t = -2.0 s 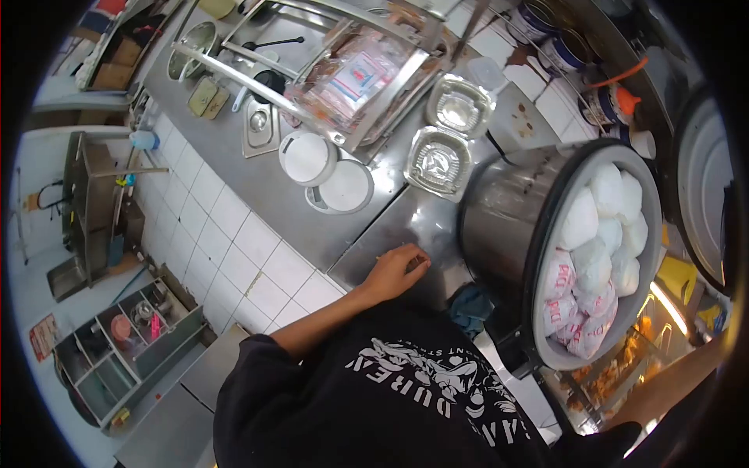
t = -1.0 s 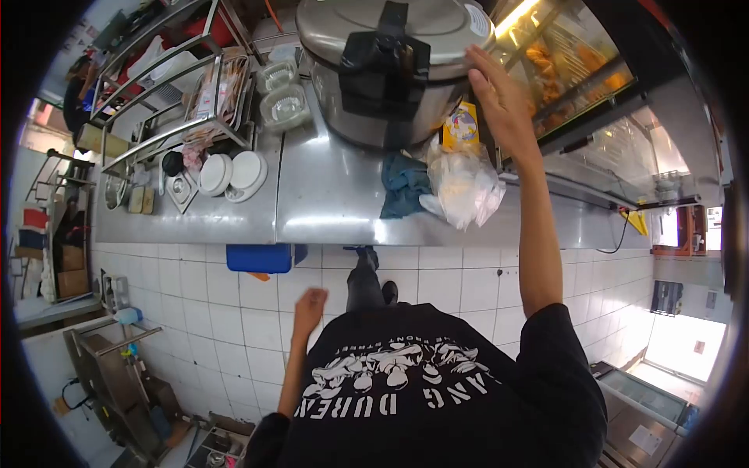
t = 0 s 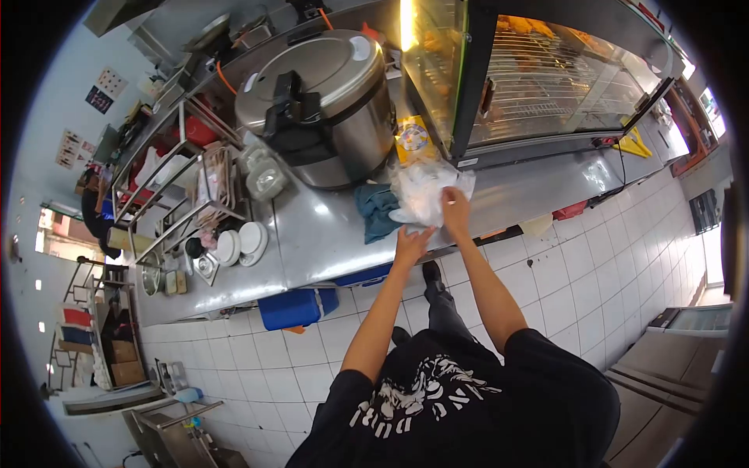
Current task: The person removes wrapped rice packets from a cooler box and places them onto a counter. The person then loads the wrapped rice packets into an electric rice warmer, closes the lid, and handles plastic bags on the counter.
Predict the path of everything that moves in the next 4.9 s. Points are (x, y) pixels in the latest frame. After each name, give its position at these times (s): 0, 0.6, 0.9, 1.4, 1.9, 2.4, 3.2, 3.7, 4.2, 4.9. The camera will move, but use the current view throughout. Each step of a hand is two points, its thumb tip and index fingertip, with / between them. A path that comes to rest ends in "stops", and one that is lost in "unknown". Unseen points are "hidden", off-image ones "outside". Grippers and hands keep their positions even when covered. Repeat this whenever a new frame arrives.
bunch of crumpled translucent plastic bags: (426, 194) (426, 191) (422, 187) (417, 183) (416, 185) (414, 184) (386, 191) (372, 204) (399, 190) (457, 173)
clear round plastic container: hidden hidden hidden hidden hidden (422, 190) (437, 160) (428, 97) stops
left hand: (432, 228)/(410, 228) (432, 208)/(406, 194) (424, 206)/(399, 186) (409, 201)/(401, 183) (414, 190)/(409, 192) (436, 199)/(423, 187) (387, 194)/(382, 190) (356, 218)/(360, 210) (387, 190)/(386, 185) (451, 172)/(433, 144)
right hand: (442, 194)/(444, 190) (441, 200)/(451, 194) (433, 200)/(436, 191) (436, 192)/(436, 188) (438, 197)/(437, 190) (440, 189)/(440, 194) (447, 188)/(451, 185) (412, 176)/(406, 180) (416, 174)/(414, 170) (464, 183)/(461, 172)

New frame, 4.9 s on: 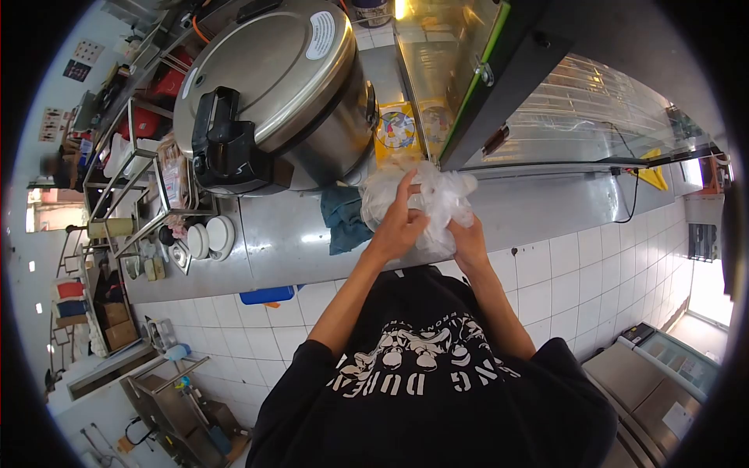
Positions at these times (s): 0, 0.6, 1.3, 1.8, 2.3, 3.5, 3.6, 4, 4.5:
bunch of crumpled translucent plastic bags: (438, 205) (467, 220) (479, 223) (472, 222) (409, 212) (405, 190) (395, 184) (387, 189) (389, 192)
left hand: (427, 218)/(412, 172) (404, 148)/(391, 141) (392, 148)/(391, 146) (403, 155)/(395, 150) (390, 149)/(388, 144) (396, 155)/(404, 146) (396, 152)/(402, 144) (399, 149)/(398, 147) (401, 148)/(399, 145)
right hand: (444, 220)/(443, 202) (474, 235)/(475, 220) (484, 238)/(486, 223) (479, 238)/(479, 222) (427, 228)/(426, 203) (423, 203)/(430, 186) (407, 189)/(415, 179) (405, 160)/(409, 156) (414, 162)/(411, 159)

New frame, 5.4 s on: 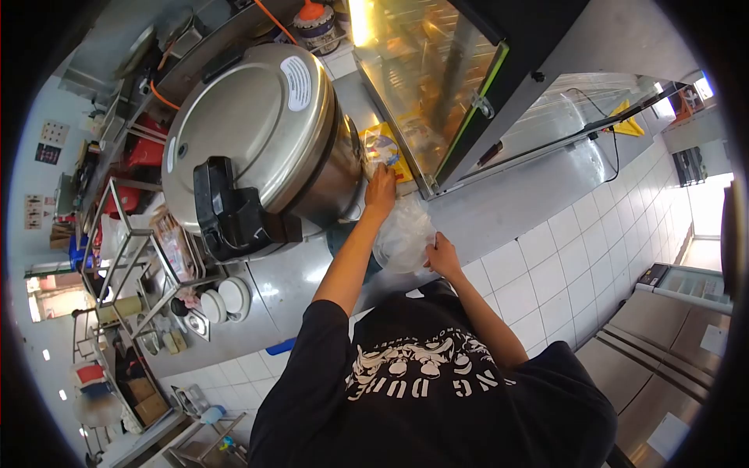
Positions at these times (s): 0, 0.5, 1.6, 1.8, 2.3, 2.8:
bunch of crumpled translucent plastic bags: (406, 229) (409, 233) (412, 215) (412, 212) (412, 202) (397, 193)
clear round plastic container: (401, 246) (414, 252) (374, 265) (335, 265) (329, 259) (329, 259)
left hand: (392, 177)/(392, 176) (394, 243)/(390, 227) (349, 276)/(335, 262) (318, 276)/(309, 264) (384, 189)/(375, 176) (374, 192)/(371, 188)
right hand: (429, 244)/(431, 244) (427, 230)/(428, 213) (414, 203)/(410, 201) (413, 206)/(415, 195) (406, 212)/(407, 200) (388, 202)/(385, 194)

